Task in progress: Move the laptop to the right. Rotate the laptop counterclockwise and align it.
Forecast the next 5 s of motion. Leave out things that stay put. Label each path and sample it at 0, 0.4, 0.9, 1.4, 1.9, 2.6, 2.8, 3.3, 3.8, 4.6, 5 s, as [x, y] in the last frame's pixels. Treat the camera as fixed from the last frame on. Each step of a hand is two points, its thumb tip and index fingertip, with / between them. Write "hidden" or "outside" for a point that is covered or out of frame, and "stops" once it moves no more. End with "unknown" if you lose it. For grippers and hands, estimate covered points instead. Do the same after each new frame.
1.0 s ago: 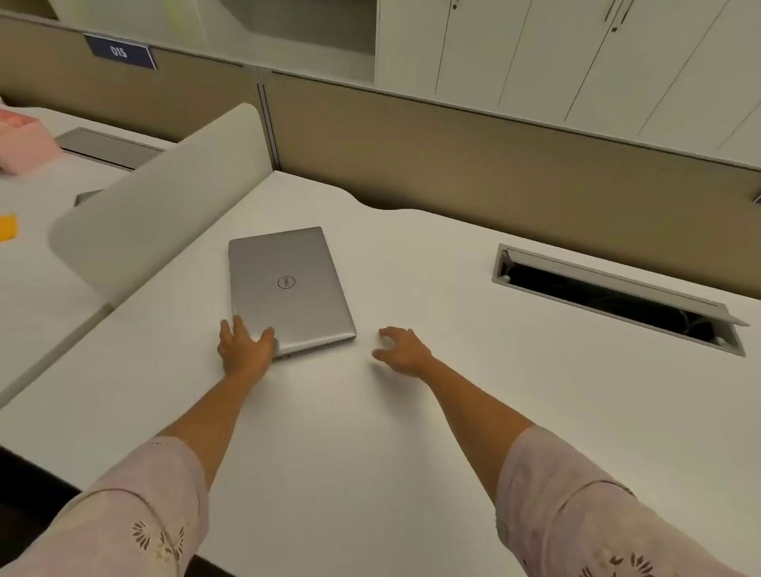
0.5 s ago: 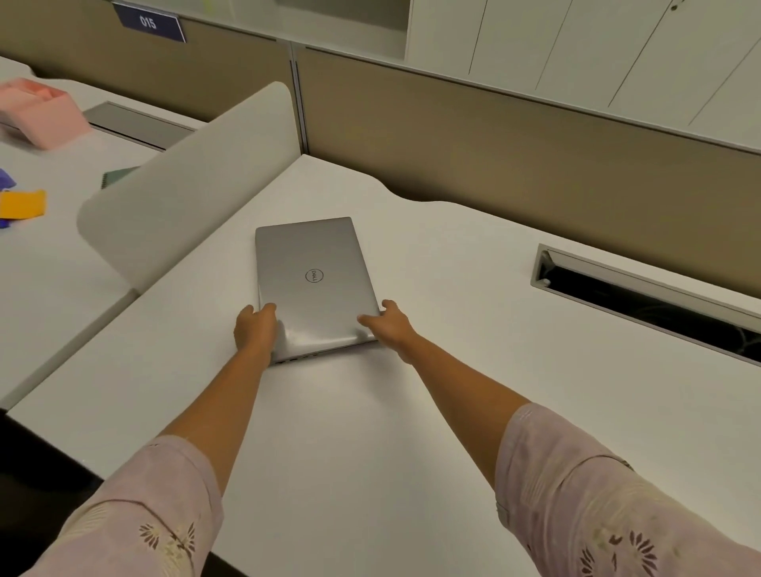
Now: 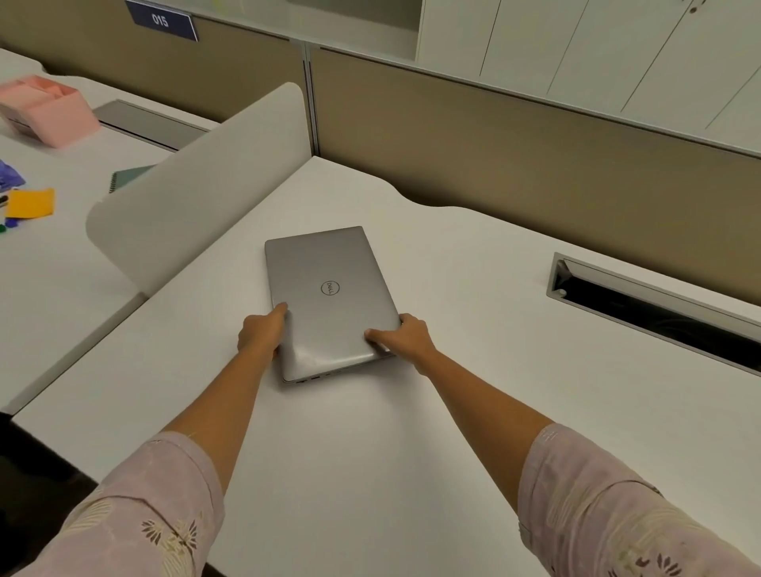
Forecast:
silver Dell laptop: [332, 296] [339, 311] [382, 349] [471, 393] [505, 422] [503, 421] [503, 422] [502, 418] [500, 416] [521, 401] [530, 409]
left hand: [287, 306]/[277, 326] [298, 316]/[287, 353] [352, 351]/[330, 396] [434, 386]/[405, 424] [462, 402]/[424, 434] [437, 396]/[416, 397] [450, 432]/[432, 384] [465, 538]/[472, 434] [464, 529]/[473, 434] [419, 382]/[446, 367] [423, 365]/[457, 356]
right hand: [366, 332]/[390, 325] [376, 345]/[408, 335] [427, 392]/[452, 373] [506, 457]/[539, 444] [532, 498]/[571, 495] [565, 431]/[583, 434] [551, 400]/[563, 381] [507, 351]/[532, 323] [507, 344]/[520, 322] [594, 390]/[627, 394] [608, 421]/[641, 428]

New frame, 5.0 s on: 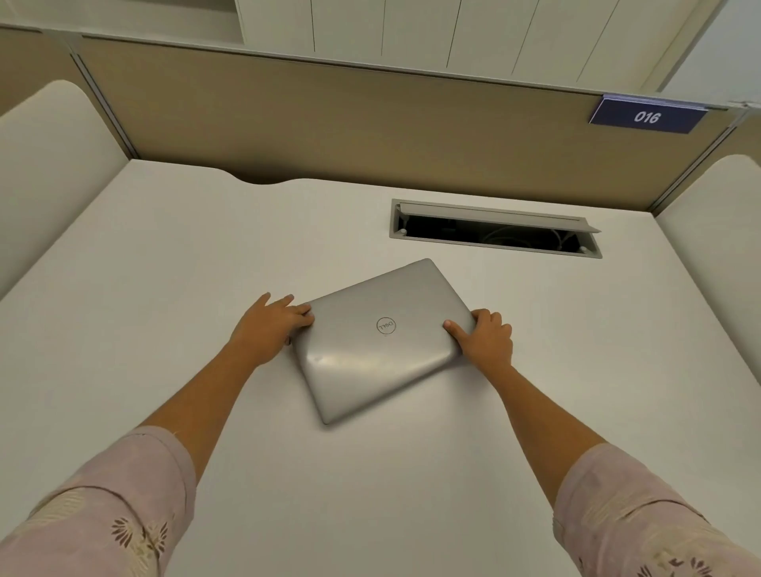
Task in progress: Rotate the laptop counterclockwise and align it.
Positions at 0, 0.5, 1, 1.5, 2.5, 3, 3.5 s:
silver Dell laptop: [383, 333] [383, 335] [390, 343] [404, 339] [410, 326] stops
left hand: [282, 329]/[314, 311] [355, 405]/[298, 366] [354, 411]/[298, 351] [342, 388]/[313, 331] [351, 375]/[322, 322] [344, 377]/[323, 334] [375, 429]/[361, 382]
right hand: [446, 321]/[474, 318] [434, 356]/[460, 310] [430, 377]/[472, 337] [435, 402]/[482, 359] [448, 382]/[489, 344] [454, 383]/[488, 348] [441, 436]/[469, 395]

